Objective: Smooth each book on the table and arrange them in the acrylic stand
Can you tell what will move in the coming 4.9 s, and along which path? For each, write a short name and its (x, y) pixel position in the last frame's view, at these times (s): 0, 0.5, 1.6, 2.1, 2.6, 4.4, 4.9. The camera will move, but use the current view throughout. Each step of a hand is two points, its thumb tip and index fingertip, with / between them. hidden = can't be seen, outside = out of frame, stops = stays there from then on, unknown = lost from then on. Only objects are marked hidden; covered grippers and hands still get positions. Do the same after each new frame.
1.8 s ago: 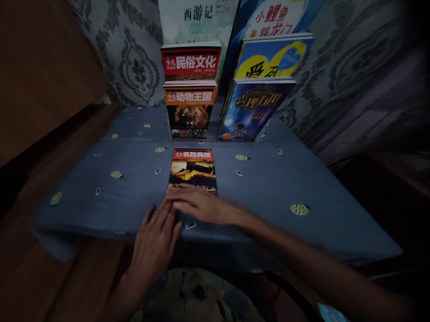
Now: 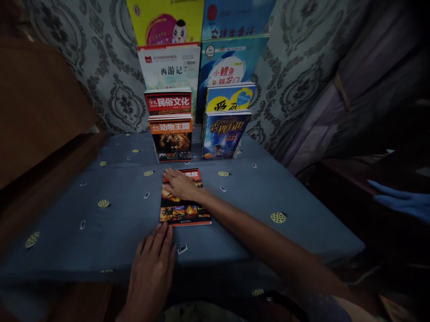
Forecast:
left hand: (170, 246)/(174, 228) (170, 192)/(173, 183) (187, 182)/(183, 170) (215, 231)/(222, 213) (186, 191)/(192, 193) unknown
right hand: (162, 186)/(162, 175) (163, 177)/(159, 176) (196, 170)/(190, 165) (191, 176)/(188, 169) (194, 199)/(190, 187) (194, 199)/(191, 178) (198, 196)/(194, 180)

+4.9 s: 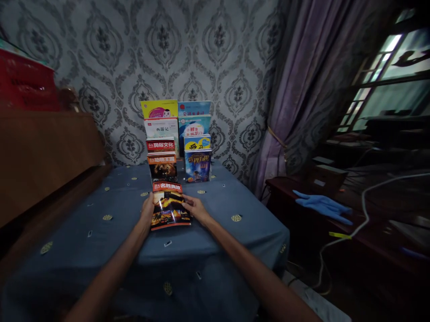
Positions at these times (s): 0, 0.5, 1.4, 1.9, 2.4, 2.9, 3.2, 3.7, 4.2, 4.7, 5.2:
red and black book titled 名胜典故: (169, 205) (166, 198) (165, 158) (165, 164) stops
left hand: (154, 190)/(160, 195) (154, 184)/(159, 186) (152, 155)/(154, 156) (153, 163)/(152, 158) (153, 162)/(147, 149) (152, 162)/(152, 151) (152, 162)/(153, 151) (152, 162)/(154, 153) (153, 163)/(149, 152) (152, 165)/(152, 157) (151, 164)/(152, 156)

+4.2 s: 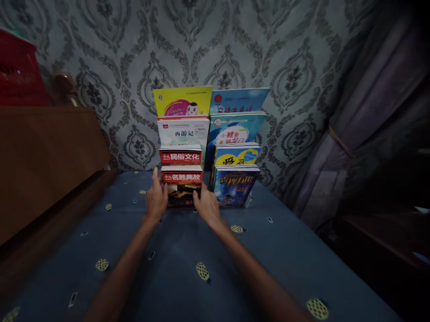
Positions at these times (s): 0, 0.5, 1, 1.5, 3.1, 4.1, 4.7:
red and black book titled 名胜典故: (182, 190) (182, 191) (182, 190) (183, 190) (179, 191) (173, 192) (176, 191)
left hand: (165, 183)/(161, 167) (164, 185)/(164, 172) (163, 183)/(164, 171) (164, 185)/(164, 170) (164, 184)/(164, 169) (182, 182)/(187, 168) (161, 179)/(162, 176)
right hand: (196, 191)/(199, 183) (196, 196)/(198, 194) (195, 188)/(196, 172) (196, 188)/(195, 173) (193, 184)/(198, 167) (188, 179)/(184, 167) (194, 185)/(200, 170)

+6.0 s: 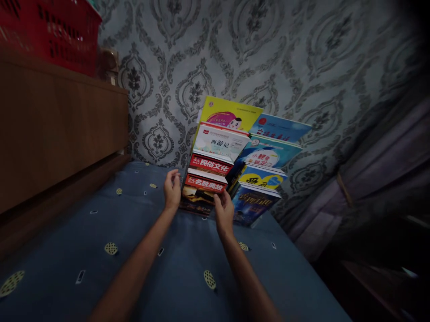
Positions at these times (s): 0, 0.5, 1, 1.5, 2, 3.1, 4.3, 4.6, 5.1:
left hand: (177, 176)/(179, 171) (185, 177)/(188, 169) (188, 178)/(190, 168) (190, 177)/(190, 163) (190, 178)/(190, 165) (197, 186)/(205, 173) (196, 225)/(198, 224) (185, 212)/(184, 204) (183, 210)/(180, 200)

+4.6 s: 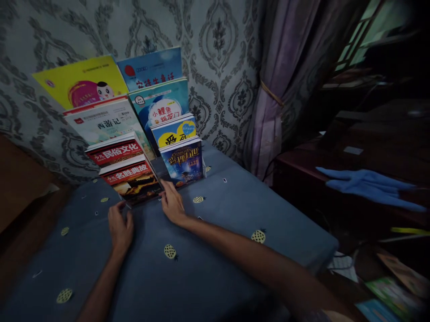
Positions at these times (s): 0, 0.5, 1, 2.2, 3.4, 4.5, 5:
left hand: (128, 210)/(127, 203) (130, 209)/(124, 201) (130, 209)/(125, 202) (129, 210)/(126, 201) (130, 212)/(120, 194) (117, 196)/(108, 181) (114, 190)/(105, 174)
right hand: (164, 195)/(158, 178) (159, 188)/(155, 175) (159, 188)/(156, 174) (155, 177)/(149, 160) (158, 202)/(157, 182) (147, 193)/(151, 167) (140, 189)/(147, 162)

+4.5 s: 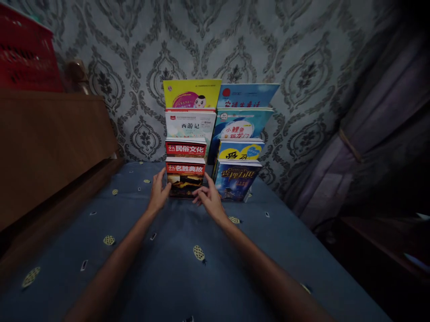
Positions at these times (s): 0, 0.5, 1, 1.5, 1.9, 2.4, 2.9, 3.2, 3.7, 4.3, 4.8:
left hand: (169, 182)/(166, 167) (170, 177)/(168, 161) (169, 173)/(168, 158) (170, 175)/(168, 159) (169, 173)/(168, 160) (170, 171)/(168, 160) (183, 176)/(184, 159) (183, 163)/(185, 145) (184, 150)/(184, 137) (179, 123)/(181, 106) (177, 128)/(177, 108)
right hand: (197, 192)/(205, 171) (194, 185)/(204, 165) (195, 182)/(203, 163) (195, 183)/(203, 163) (193, 183)/(203, 163) (194, 184)/(202, 163) (194, 193)/(203, 170) (198, 177)/(193, 158) (193, 153)/(190, 139) (197, 127)/(194, 110) (223, 119)/(223, 101)

